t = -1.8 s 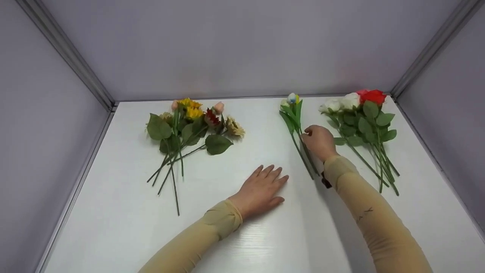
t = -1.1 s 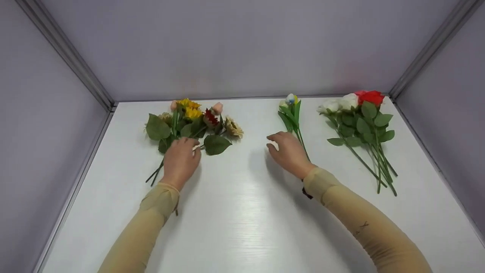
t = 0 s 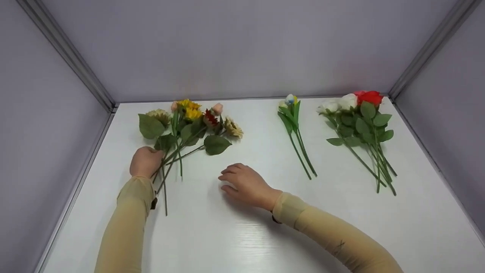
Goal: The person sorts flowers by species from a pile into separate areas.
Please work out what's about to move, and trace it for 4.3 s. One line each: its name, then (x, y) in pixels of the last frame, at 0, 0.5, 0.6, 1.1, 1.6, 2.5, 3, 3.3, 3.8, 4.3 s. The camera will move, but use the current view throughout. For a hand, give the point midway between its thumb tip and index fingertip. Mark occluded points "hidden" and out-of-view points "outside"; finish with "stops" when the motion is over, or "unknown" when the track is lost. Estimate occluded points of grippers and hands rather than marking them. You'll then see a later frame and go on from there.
beige sunflower: (162, 143) (152, 136) (161, 132) (224, 116) (250, 118) (258, 120) (248, 122) (249, 125) (261, 131) (263, 132)
left hand: (162, 155) (156, 142) (165, 140) (226, 126) (253, 130) (258, 141) (252, 139) (252, 140) (251, 144) (254, 159)
right hand: (222, 181) (238, 169) (243, 164) (249, 169) (252, 184) (262, 177) (270, 172) (269, 175) (268, 172) (263, 171)

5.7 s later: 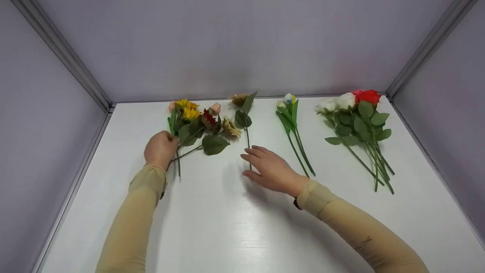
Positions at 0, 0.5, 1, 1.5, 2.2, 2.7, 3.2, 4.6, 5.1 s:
pink tulip: (174, 134) (173, 134) (165, 137) (149, 128) (217, 114) (271, 127) (279, 127) (304, 137) (301, 134)
left hand: (178, 140) (176, 148) (168, 147) (156, 140) (219, 133) (269, 152) (273, 180) (291, 201) (271, 181)
right hand: (243, 163) (213, 181) (222, 179) (241, 168) (278, 132) (265, 130) (273, 130) (307, 141) (307, 140)

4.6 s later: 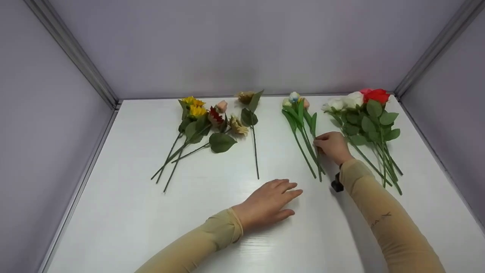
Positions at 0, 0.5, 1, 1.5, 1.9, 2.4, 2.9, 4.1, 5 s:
beige sunflower: (217, 141) (217, 141) (216, 141) (202, 141) (198, 140) (219, 130) (263, 120) (283, 122) (277, 124)
yellow sunflower: (183, 128) (183, 128) (183, 128) (170, 130) (163, 130) stops
yellow sunflower: (189, 139) (189, 139) (189, 139) (175, 136) (169, 136) (167, 141) stops
dark red sunflower: (200, 132) (200, 132) (200, 132) (186, 133) (181, 133) (178, 136) stops
pink tulip: (207, 125) (207, 125) (207, 125) (194, 127) (188, 127) stops
left hand: (298, 200) (278, 180) (207, 147) (183, 148) (181, 146) (211, 138) (260, 137) (279, 167) (270, 173)
right hand: (314, 140) (313, 139) (304, 133) (263, 148) (259, 149) (263, 145) (270, 124) (281, 127) (277, 132)

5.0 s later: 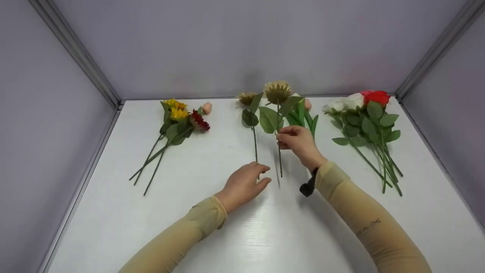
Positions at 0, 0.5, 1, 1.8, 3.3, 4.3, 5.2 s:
beige sunflower: (277, 124) (266, 129) (261, 134) stops
yellow sunflower: (164, 130) (164, 130) (164, 130) (164, 130) (149, 124) (264, 124) (274, 133)
left hand: (270, 173) (256, 177) (254, 179) (219, 164) (140, 151) (263, 159) (274, 180)
right hand: (277, 133) (267, 135) (262, 139) (265, 136) (219, 174) (263, 132) (271, 139)

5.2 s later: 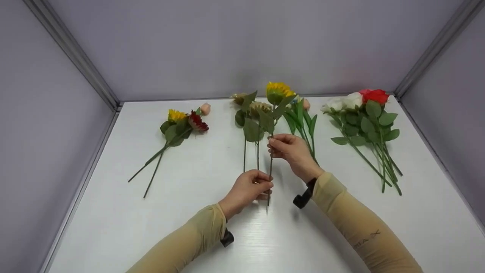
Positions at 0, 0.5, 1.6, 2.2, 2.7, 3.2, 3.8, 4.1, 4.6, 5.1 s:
yellow sunflower: (272, 133) (263, 137) (238, 135) stops
yellow sunflower: (167, 143) (167, 143) (167, 143) (167, 143) (167, 143) (162, 144) (157, 143) (155, 142) (159, 125) (250, 125)
left hand: (273, 180) (267, 170) (249, 157) (236, 155) (164, 160) (149, 172) (149, 172) (150, 169) (168, 149) (251, 153)
right hand: (269, 139) (261, 141) (266, 141) (264, 146) (244, 157) (206, 175) (212, 176) unknown

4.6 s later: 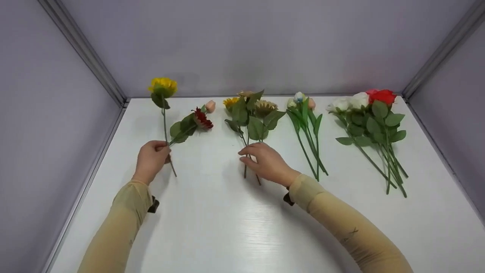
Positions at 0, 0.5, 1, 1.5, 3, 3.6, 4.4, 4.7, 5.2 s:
yellow sunflower: (164, 121) (254, 123) (284, 130) (282, 130) (249, 131) (248, 134) (248, 140) stops
left hand: (172, 146) (254, 151) (281, 163) (278, 171) (252, 158) (251, 160) (231, 151) (184, 146) (149, 162)
right hand: (240, 156) (271, 131) (279, 130) (277, 131) (263, 137) (264, 141) (260, 142) (245, 149) (214, 169)

